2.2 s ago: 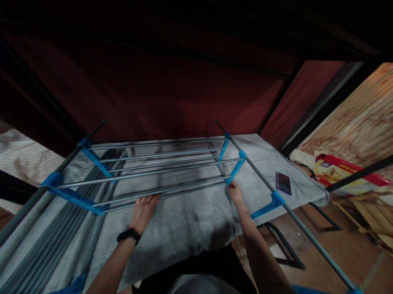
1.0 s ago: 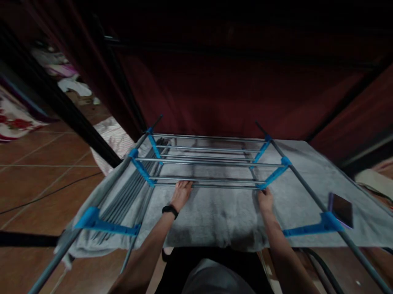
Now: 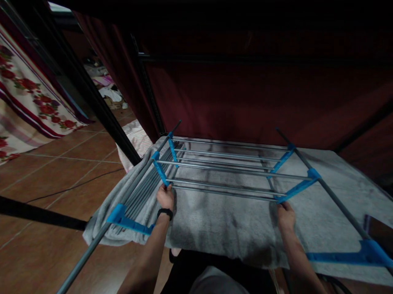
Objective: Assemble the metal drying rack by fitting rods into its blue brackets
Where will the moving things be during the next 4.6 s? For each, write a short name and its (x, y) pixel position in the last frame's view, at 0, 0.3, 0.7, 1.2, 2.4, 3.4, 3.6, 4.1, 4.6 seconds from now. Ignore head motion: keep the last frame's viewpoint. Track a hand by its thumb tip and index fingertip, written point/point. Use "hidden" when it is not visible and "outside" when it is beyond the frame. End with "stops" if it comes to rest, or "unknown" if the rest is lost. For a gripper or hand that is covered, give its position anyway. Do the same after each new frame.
left hand: (169, 186)/(168, 187) (170, 187)/(169, 188) (170, 186)/(169, 189) (172, 189)/(168, 185) (190, 205)/(186, 196) (191, 207)/(186, 197) (191, 207)/(186, 197) (191, 207)/(186, 197) (192, 209)/(190, 201)
right hand: (278, 204)/(276, 201) (280, 206)/(277, 201) (279, 206)/(277, 200) (271, 219)/(280, 208) (262, 240)/(256, 230) unknown

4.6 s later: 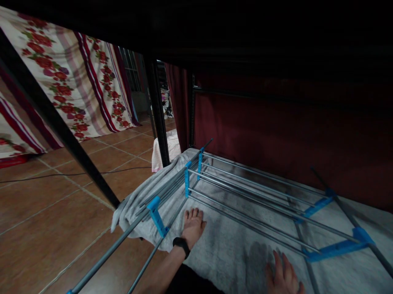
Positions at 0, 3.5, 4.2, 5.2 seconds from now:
gray metal rod: hidden hidden (241, 221) (241, 213)
right hand: (271, 270)/(270, 252) (322, 266)/(312, 253) (315, 267)/(311, 267) (305, 250)/(304, 249)

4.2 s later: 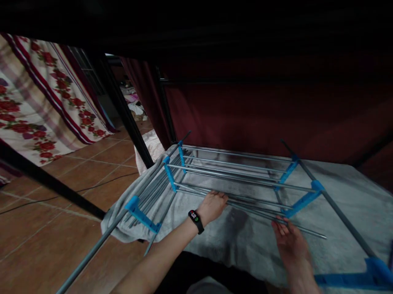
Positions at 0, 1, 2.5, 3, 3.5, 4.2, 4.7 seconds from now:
gray metal rod: (226, 201) (226, 195) (231, 189) (232, 185) stops
left hand: (228, 205)/(225, 205) (225, 197)/(218, 195) (296, 204)/(300, 198) (302, 204)/(297, 203) (302, 202)/(297, 202) (294, 199)/(297, 201) (292, 199)/(298, 198)
right hand: (288, 222)/(286, 222) (279, 210)/(278, 210) unknown

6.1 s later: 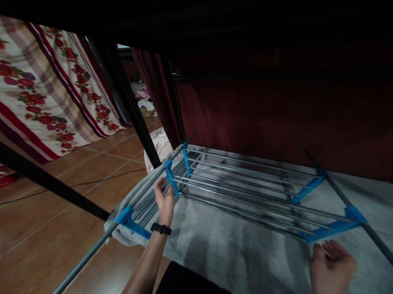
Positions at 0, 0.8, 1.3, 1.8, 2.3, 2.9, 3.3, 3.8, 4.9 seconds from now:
left hand: (171, 186)/(165, 180) (176, 177)/(173, 169) (173, 171)/(175, 169) (172, 171)/(174, 168) (170, 172)/(175, 170) (169, 171)/(174, 168) (169, 170)/(174, 169) (176, 189)/(171, 178) (177, 179)/(177, 178)
right hand: (307, 242)/(313, 239) (241, 194)/(237, 188) (240, 195)/(236, 186) (241, 194)/(236, 185) (241, 194)/(236, 186) (241, 194)/(237, 189) (240, 192)/(237, 187) (229, 208)/(222, 199) (232, 201)/(220, 192)

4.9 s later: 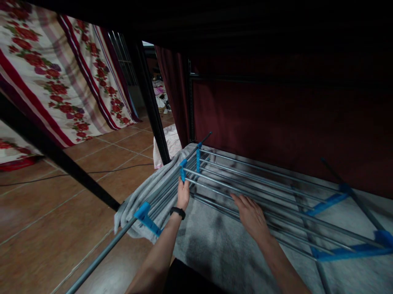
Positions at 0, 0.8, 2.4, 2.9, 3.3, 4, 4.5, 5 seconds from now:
right hand: (243, 206)/(231, 196) (242, 206)/(230, 195) (237, 204)/(231, 196) (236, 217)/(228, 205) (234, 212)/(226, 204) (232, 210)/(225, 203) (230, 209)/(224, 202) (237, 228)/(228, 215)

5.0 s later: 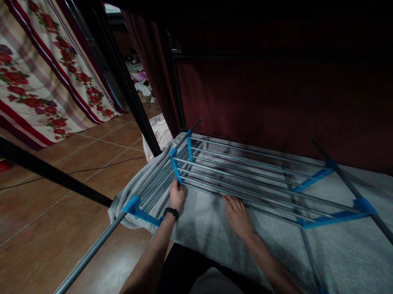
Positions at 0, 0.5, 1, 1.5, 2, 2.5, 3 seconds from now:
left hand: (183, 187)/(183, 178) (197, 198)/(199, 190) (232, 202)/(237, 198) (231, 200)/(236, 198) (232, 200)/(236, 198) (234, 200)/(237, 199) (215, 196)/(214, 194)
right hand: (231, 210)/(222, 199) (250, 219)/(244, 208) (303, 233)/(304, 224) (297, 226)/(300, 222) stops

